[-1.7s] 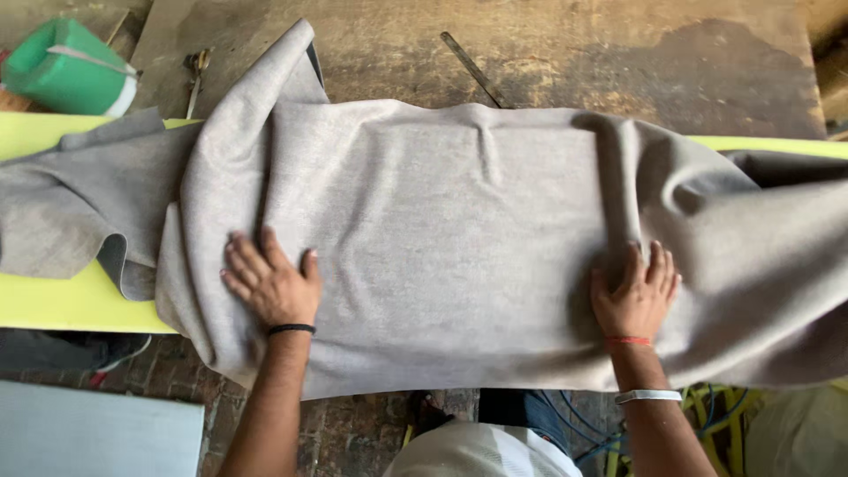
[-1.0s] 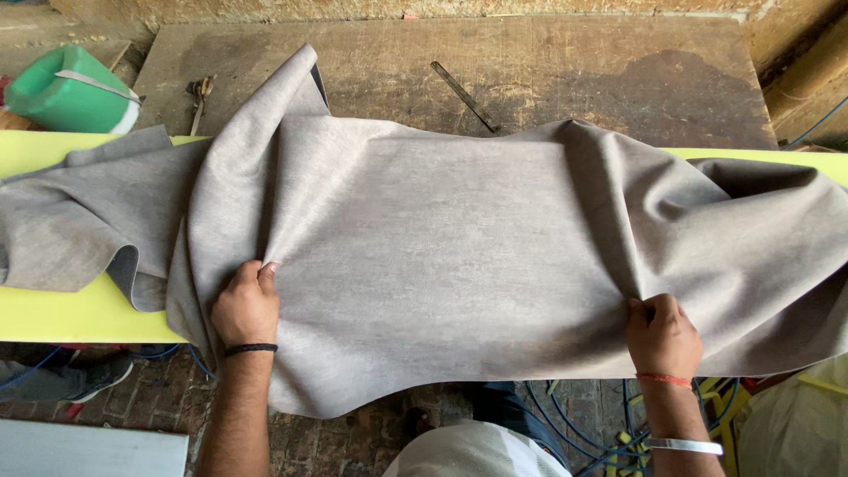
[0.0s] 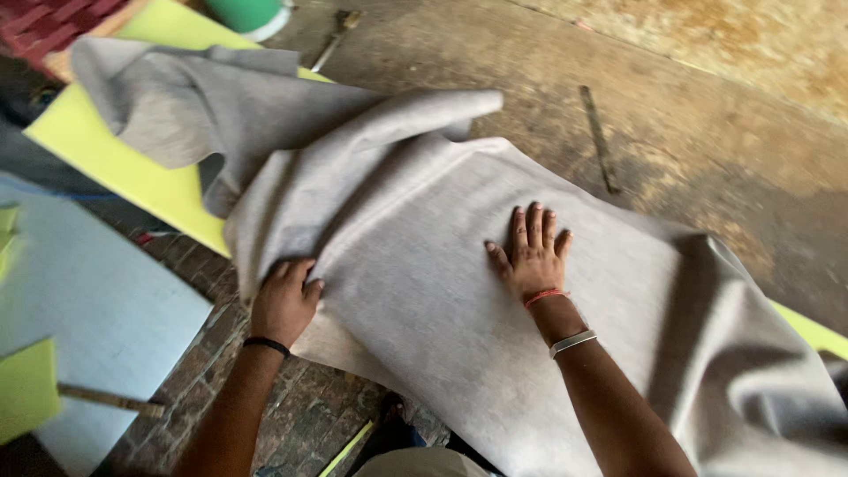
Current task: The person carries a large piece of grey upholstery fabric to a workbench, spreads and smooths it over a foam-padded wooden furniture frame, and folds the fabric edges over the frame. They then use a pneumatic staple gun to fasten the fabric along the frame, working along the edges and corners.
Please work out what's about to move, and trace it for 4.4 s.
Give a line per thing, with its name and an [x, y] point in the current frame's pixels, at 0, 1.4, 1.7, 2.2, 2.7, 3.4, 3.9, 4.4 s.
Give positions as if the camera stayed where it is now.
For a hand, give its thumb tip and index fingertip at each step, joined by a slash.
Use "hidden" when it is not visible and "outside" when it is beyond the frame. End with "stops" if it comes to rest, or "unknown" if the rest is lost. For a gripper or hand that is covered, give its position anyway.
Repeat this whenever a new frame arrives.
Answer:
grey upholstery fabric: [444, 272] [375, 200] [374, 186] [262, 152] [175, 152] [151, 129] [127, 109] [192, 125]
left hand: [317, 279]/[310, 264] outside [71, 128]/[60, 109] outside outside outside outside [34, 169]/[15, 149]
right hand: [488, 242]/[521, 205] [410, 177]/[454, 153] [362, 142]/[393, 111] [279, 52]/[290, 49] [182, 73]/[206, 81] [182, 78]/[204, 83] unknown

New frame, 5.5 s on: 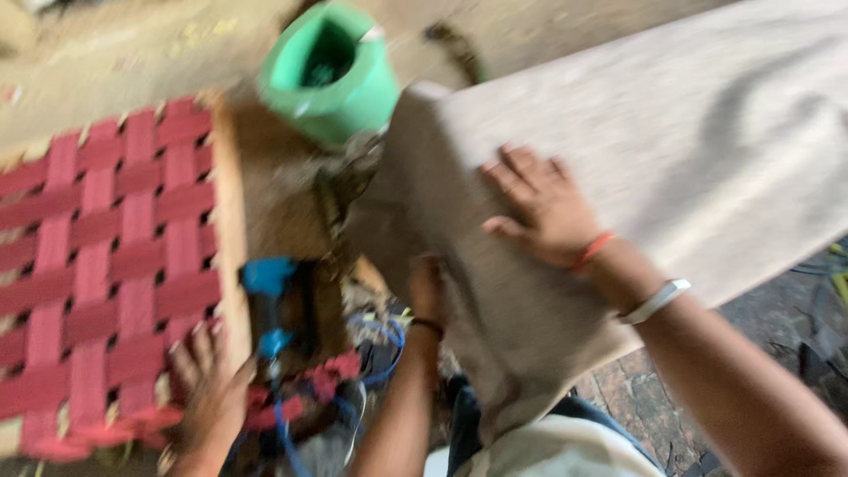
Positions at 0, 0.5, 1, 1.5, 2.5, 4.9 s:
grey upholstery fabric: [649, 186] [806, 110] [789, 148] [793, 165] outside outside
left hand: [391, 267]/[387, 250] [630, 209]/[610, 149] [693, 158]/[673, 107] [720, 133]/[705, 79] outside outside
right hand: [489, 227]/[488, 165] [780, 198]/[812, 160] [829, 248]/[779, 242] outside/[805, 273] outside outside

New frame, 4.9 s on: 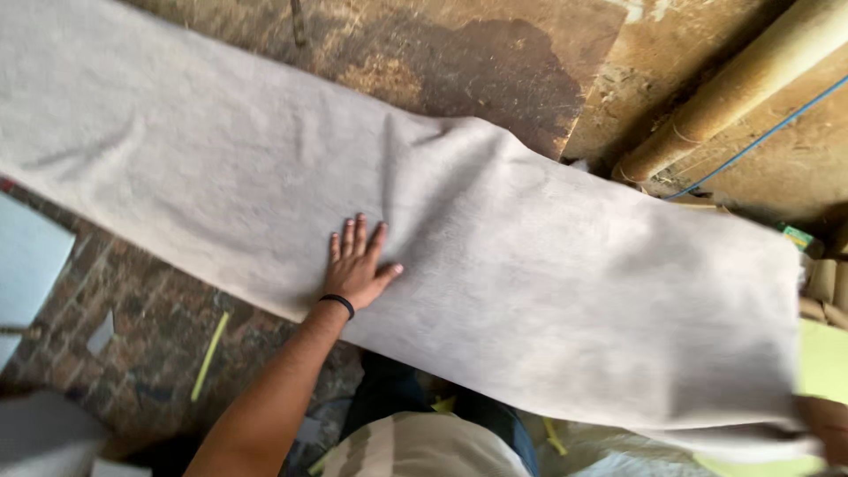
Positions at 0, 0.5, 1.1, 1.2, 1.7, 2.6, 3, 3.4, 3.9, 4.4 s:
grey upholstery fabric: [371, 212] [341, 203] [381, 209] [384, 211] [369, 230] [372, 225] [373, 221] [353, 216] [319, 198] [378, 218]
left hand: [399, 265]/[381, 222] [347, 311]/[311, 320] [346, 302]/[369, 281] [378, 324]/[398, 306] [431, 377]/[431, 367] [463, 453]/[460, 449] [478, 345]/[479, 340] [462, 346]/[467, 341] [438, 346]/[440, 341] [476, 338]/[480, 307]
right hand: [745, 381]/[777, 392] [560, 167]/[574, 156] [592, 151]/[594, 150] [592, 156]/[599, 153] [584, 183]/[592, 183] [575, 286]/[587, 278] [532, 323]/[509, 329] [566, 287]/[582, 277] [489, 272]/[518, 239] [559, 327]/[529, 313]

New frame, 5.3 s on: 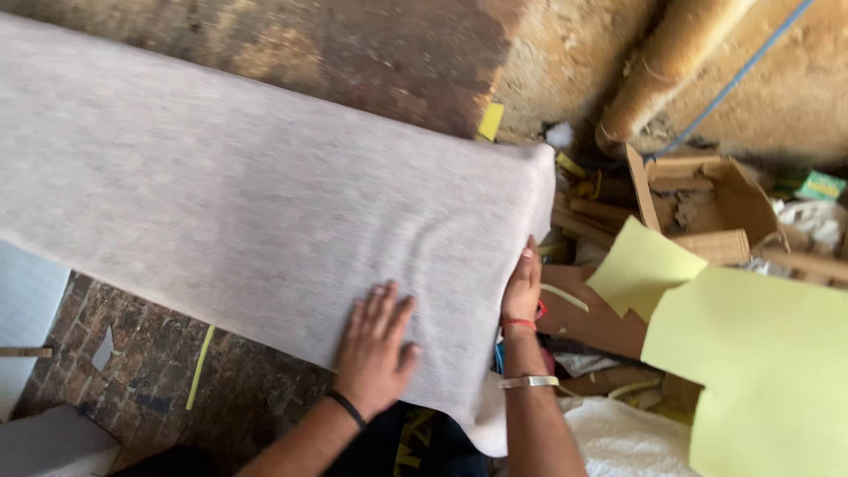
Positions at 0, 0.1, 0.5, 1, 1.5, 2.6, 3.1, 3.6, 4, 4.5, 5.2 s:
grey upholstery fabric: [265, 212] [247, 208] [195, 188] [155, 165] [63, 129] outside outside outside outside outside outside
left hand: [423, 344]/[412, 298] [454, 381]/[453, 334] [361, 272]/[346, 226] [146, 196]/[106, 169] [121, 217]/[123, 174] outside outside outside outside outside outside
right hand: [520, 246]/[524, 234] [491, 229]/[528, 211] [399, 188]/[435, 149] [223, 172]/[255, 125] [83, 127]/[99, 72] outside outside outside outside outside outside

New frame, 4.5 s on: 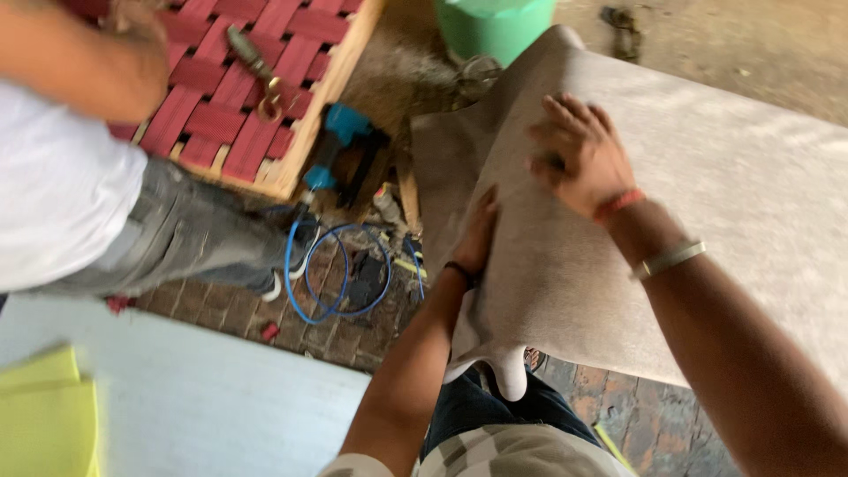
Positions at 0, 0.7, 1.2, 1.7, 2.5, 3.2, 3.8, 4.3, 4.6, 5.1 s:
grey upholstery fabric: [662, 232] outside outside outside outside outside outside outside outside outside
left hand: [502, 205]/[501, 182] [549, 229]/[541, 189] outside outside outside outside outside outside outside outside
right hand: [533, 159]/[535, 134] [717, 337]/[754, 295] outside outside outside outside unknown

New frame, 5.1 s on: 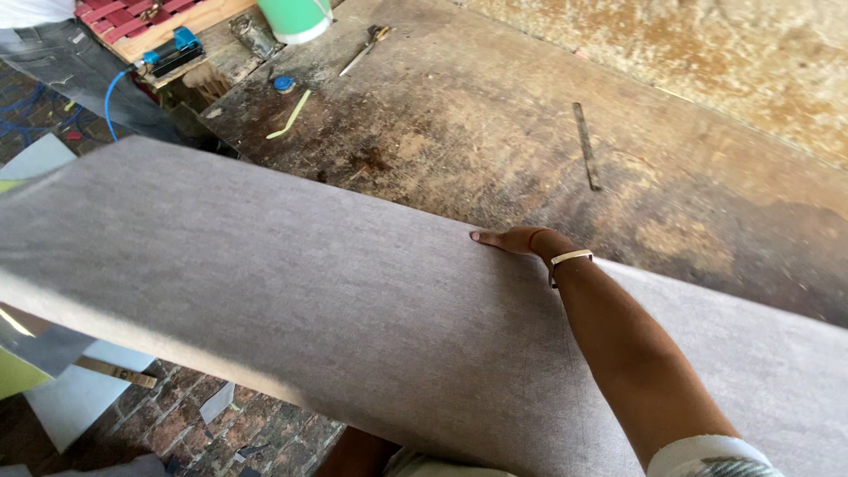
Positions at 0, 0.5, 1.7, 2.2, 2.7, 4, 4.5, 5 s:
grey upholstery fabric: [424, 325] [398, 278] [600, 193] [492, 166] [466, 151] [622, 241] stops
foam-padded wooden furniture frame: [424, 325] [392, 258] [584, 240] [493, 175] [451, 144] [782, 309] stops
left hand: [377, 337]/[413, 322] [382, 252]/[415, 249] [507, 165]/[498, 122] [465, 144]/[427, 111] [460, 102]/[430, 75] outside outside outside
right hand: [473, 238]/[500, 237] [445, 224]/[464, 217] [628, 218]/[710, 172] [615, 181]/[659, 162] [587, 201]/[616, 180] outside outside outside

